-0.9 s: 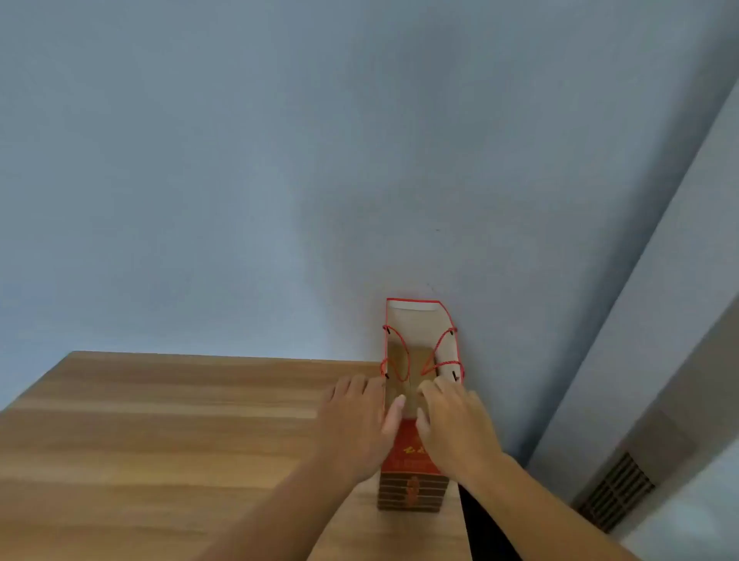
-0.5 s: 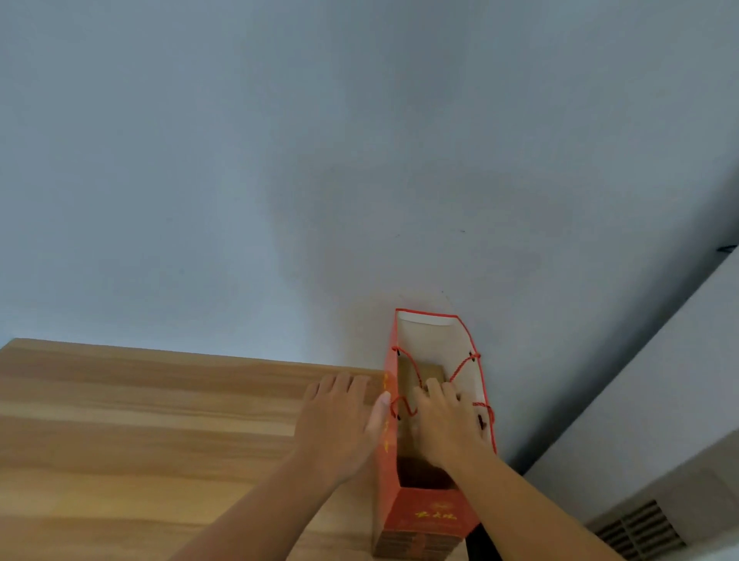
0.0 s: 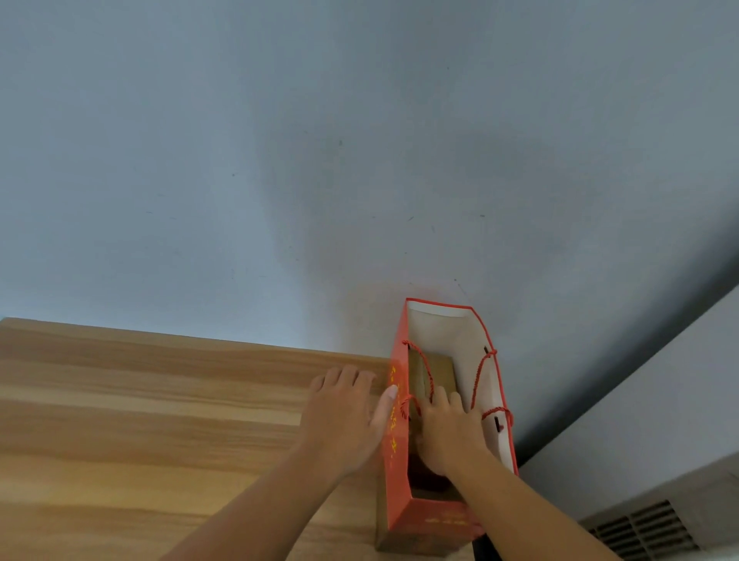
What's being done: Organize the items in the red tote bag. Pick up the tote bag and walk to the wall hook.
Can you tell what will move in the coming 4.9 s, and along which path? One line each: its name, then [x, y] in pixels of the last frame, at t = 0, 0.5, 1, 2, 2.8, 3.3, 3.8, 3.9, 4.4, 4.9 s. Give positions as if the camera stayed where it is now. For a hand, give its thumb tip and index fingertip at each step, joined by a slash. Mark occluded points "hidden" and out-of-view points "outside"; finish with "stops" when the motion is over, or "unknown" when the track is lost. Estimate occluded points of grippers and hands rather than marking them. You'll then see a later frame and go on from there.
red paper tote bag: [441, 445] [441, 445] [438, 448] [404, 499] outside hidden hidden hidden hidden hidden
brown cardboard box: [433, 411] [434, 412] [432, 414] [390, 452] outside hidden hidden hidden hidden hidden
left hand: [391, 388]/[373, 378] [378, 407]/[362, 398] [383, 399]/[366, 394] [395, 360]/[387, 355] outside unknown
right hand: [423, 437]/[422, 393] [430, 457]/[427, 406] [423, 423]/[428, 424] [411, 367]/[417, 354] outside unknown

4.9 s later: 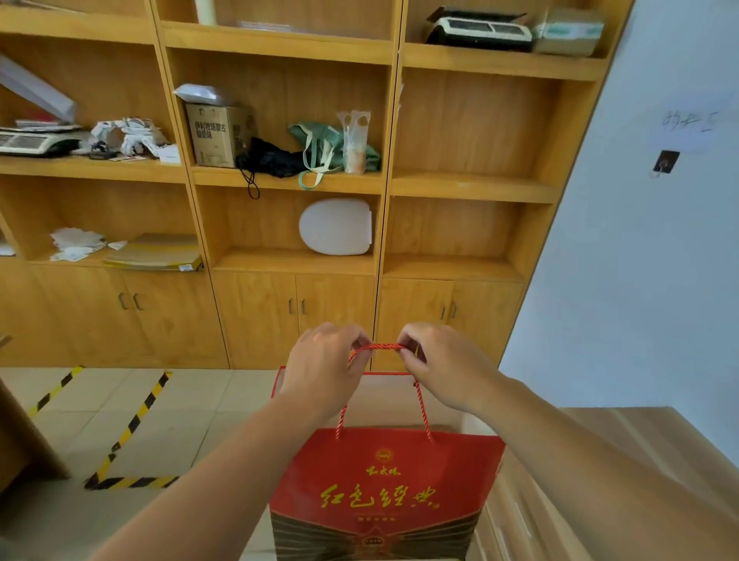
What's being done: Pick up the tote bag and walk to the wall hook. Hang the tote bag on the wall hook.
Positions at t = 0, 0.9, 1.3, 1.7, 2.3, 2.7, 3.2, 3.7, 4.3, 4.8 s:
red paper tote bag: [381, 480] [378, 287] [370, 259] [377, 239] [455, 241] [496, 239] [532, 229] [566, 218] [601, 214] [603, 215]
brown cardboard box: hidden hidden [373, 242] [386, 231] [466, 237] [511, 236] [548, 227] [582, 218] hidden hidden
left hand: [371, 345]/[370, 345] [373, 234]/[373, 234] [369, 223]/[369, 223] [387, 218]/[387, 216] [469, 218]/[468, 216] [521, 209]/[521, 210] [561, 201]/[563, 201] [597, 193]/[599, 192] [637, 182]/[639, 181] [646, 174]/[647, 174]
right hand: [402, 346]/[402, 355] [387, 235]/[389, 238] [381, 222]/[382, 224] [400, 216]/[402, 219] [482, 219]/[482, 223] [532, 219]/[531, 219] [574, 212]/[572, 211] [612, 201]/[608, 199] [652, 186]/[650, 185] [664, 181]/[661, 181]

